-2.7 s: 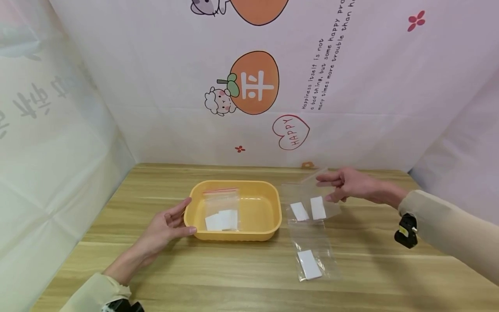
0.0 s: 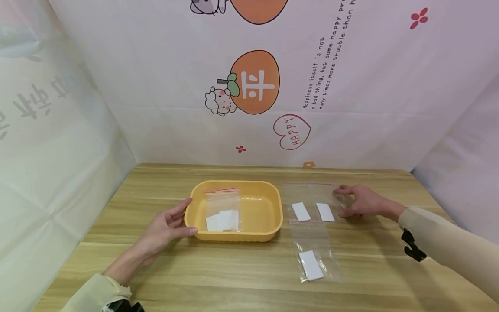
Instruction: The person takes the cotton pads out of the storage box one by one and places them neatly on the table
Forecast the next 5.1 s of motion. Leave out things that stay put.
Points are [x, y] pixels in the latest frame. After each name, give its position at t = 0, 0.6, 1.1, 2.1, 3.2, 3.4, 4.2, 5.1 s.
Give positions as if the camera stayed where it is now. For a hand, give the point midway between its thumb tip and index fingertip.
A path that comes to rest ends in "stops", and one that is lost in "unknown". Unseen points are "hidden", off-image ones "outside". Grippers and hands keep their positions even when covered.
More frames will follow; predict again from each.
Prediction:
right hand: [340, 203] [337, 198] [317, 189] [262, 195] [245, 205] [240, 204] [219, 206] [228, 198]

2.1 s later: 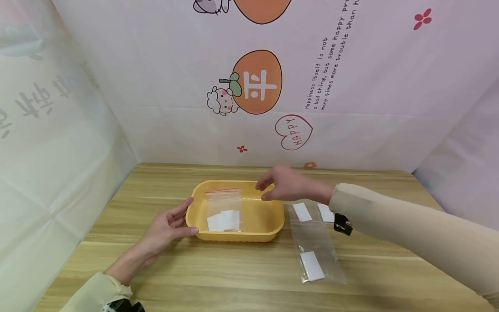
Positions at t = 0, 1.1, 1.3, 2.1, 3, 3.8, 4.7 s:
clear zip bag with cotton pad: [221, 211] [221, 211] [219, 211] [216, 212] [223, 202] [253, 194] [292, 197]
right hand: [264, 196] [246, 205] [242, 204] [220, 205] [229, 198] [255, 190] [298, 193]

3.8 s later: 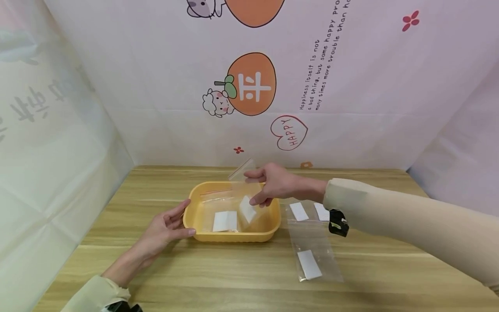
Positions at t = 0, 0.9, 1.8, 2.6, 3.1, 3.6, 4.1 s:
clear zip bag with cotton pad: [249, 194] [287, 196] [334, 237] [348, 252] stops
right hand: [251, 190] [293, 192] [340, 224] [354, 242] [354, 242] [358, 244] [362, 247]

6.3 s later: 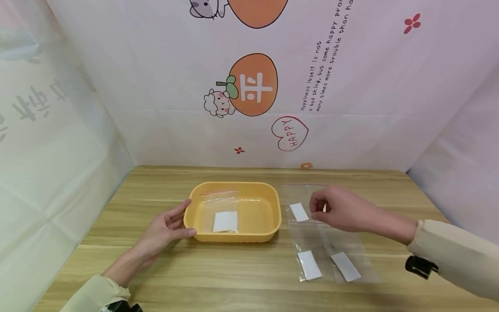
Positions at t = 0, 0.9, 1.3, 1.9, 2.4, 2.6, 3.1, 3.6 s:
right hand: [320, 217] [252, 196] [245, 204] [236, 206] [222, 205] [223, 204] [221, 207] [226, 200]

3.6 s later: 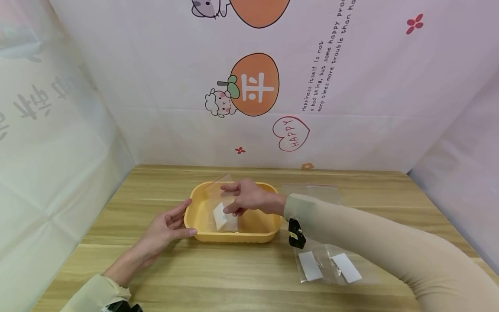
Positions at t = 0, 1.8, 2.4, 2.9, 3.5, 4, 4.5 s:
clear zip bag with cotton pad: [222, 205] [308, 184] [346, 194] [353, 200] [358, 203] stops
right hand: [227, 200] [317, 179] [352, 186] [360, 194] [364, 199] stops

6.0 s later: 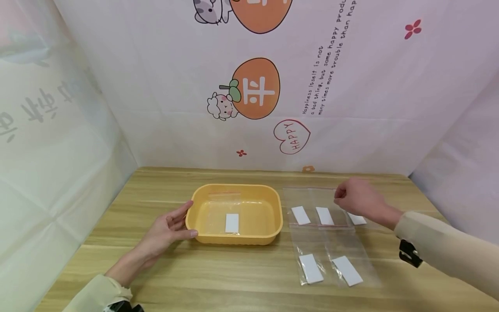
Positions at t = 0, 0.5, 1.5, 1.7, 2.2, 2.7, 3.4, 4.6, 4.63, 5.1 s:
clear zip bag with cotton pad: [225, 214] [225, 214] [225, 214] [225, 214] [225, 214] [225, 214] [219, 216] [225, 212] [225, 212] [234, 205]
right hand: [340, 201] [321, 200] [256, 203] [251, 206] [242, 211] [242, 212] [237, 214] [230, 206] [230, 205] [237, 197]

